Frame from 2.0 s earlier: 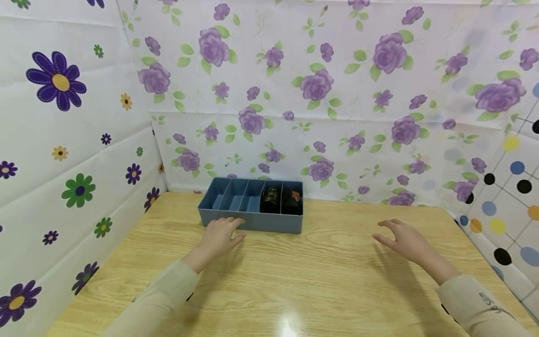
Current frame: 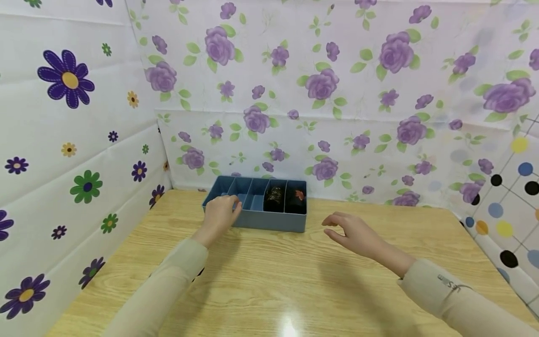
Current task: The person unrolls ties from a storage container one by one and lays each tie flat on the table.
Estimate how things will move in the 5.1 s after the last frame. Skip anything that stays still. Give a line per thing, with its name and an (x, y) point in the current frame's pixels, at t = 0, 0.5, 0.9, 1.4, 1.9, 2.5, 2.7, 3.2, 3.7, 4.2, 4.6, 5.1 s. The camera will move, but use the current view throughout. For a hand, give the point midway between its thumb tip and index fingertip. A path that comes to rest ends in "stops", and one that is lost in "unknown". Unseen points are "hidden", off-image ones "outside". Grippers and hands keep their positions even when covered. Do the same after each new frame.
left hand: (238, 203) (240, 196) (246, 195) (249, 199) stops
right hand: (318, 227) (302, 225) (291, 220) (291, 205) (284, 203) (279, 203) (276, 199) (265, 195) (263, 197) (266, 197) stops

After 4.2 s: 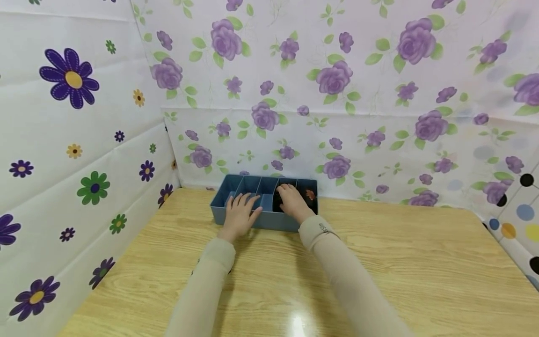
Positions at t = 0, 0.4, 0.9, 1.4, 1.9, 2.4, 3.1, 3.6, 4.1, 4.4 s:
black tie with small gold floral pattern: (280, 200) (280, 200) (280, 199) (280, 201) (281, 200) (282, 200) (282, 200) (284, 198) (287, 198) (291, 198)
right hand: (275, 196) (276, 197) (275, 200) (273, 201) (275, 203) (276, 202) (276, 202) (279, 198) (282, 196) (287, 197)

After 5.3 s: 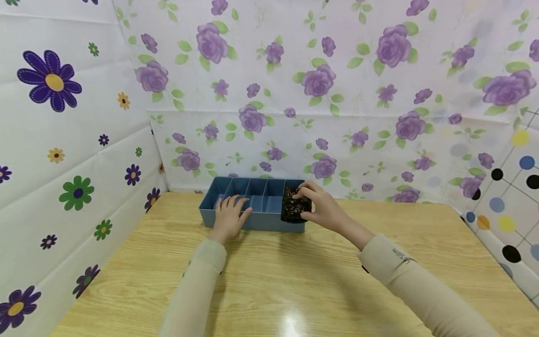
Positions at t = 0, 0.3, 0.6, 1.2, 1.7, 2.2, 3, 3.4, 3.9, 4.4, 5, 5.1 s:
black tie with small gold floral pattern: (296, 206) (302, 213) (308, 223) (316, 238) (319, 253) (320, 261) (321, 263) (320, 264) stops
right hand: (293, 205) (300, 211) (306, 220) (314, 236) (317, 250) (318, 256) stops

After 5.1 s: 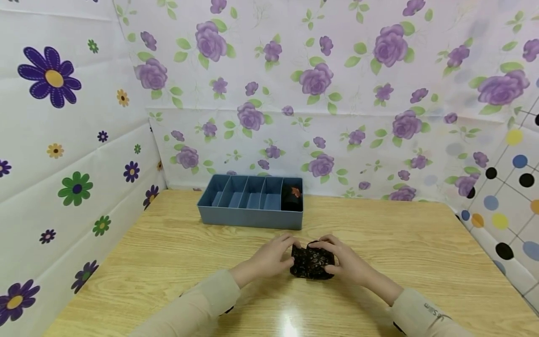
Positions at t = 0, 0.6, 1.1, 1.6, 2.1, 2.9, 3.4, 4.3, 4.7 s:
left hand: (295, 250) (292, 250) (296, 255) (300, 264) (302, 264) (300, 265) (291, 265) (288, 263) (294, 263)
right hand: (312, 252) (312, 252) (312, 257) (317, 258) (322, 261) stops

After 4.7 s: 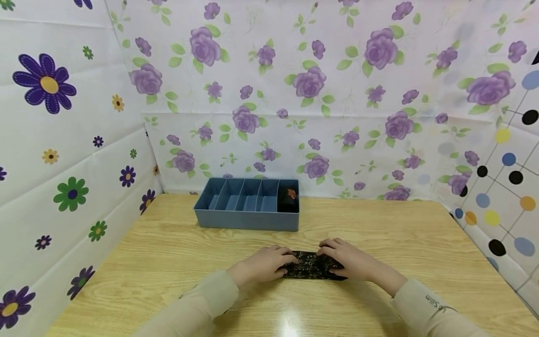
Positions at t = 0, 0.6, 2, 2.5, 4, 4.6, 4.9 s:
black tie with small gold floral pattern: (310, 265) (311, 265) (316, 265) (318, 264) (322, 265) (324, 265) (327, 265)
left hand: (291, 264) (303, 268) (306, 270) stops
right hand: (318, 261) (320, 261) (330, 263) (331, 262) (346, 265) (352, 266) (356, 265)

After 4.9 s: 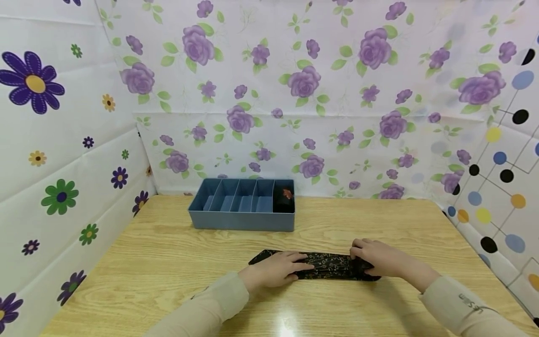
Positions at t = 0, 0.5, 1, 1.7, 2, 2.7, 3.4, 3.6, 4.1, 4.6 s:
black tie with small gold floral pattern: (323, 265) (324, 265) (313, 265) (296, 266) (297, 266) (298, 265) (299, 266) stops
left hand: (303, 270) (301, 270) (289, 269) (272, 269) (280, 268) (311, 274) unknown
right hand: (352, 264) (358, 265) (350, 264) (334, 263) (334, 264) (335, 265) (338, 267) (338, 266) (342, 266) (345, 266)

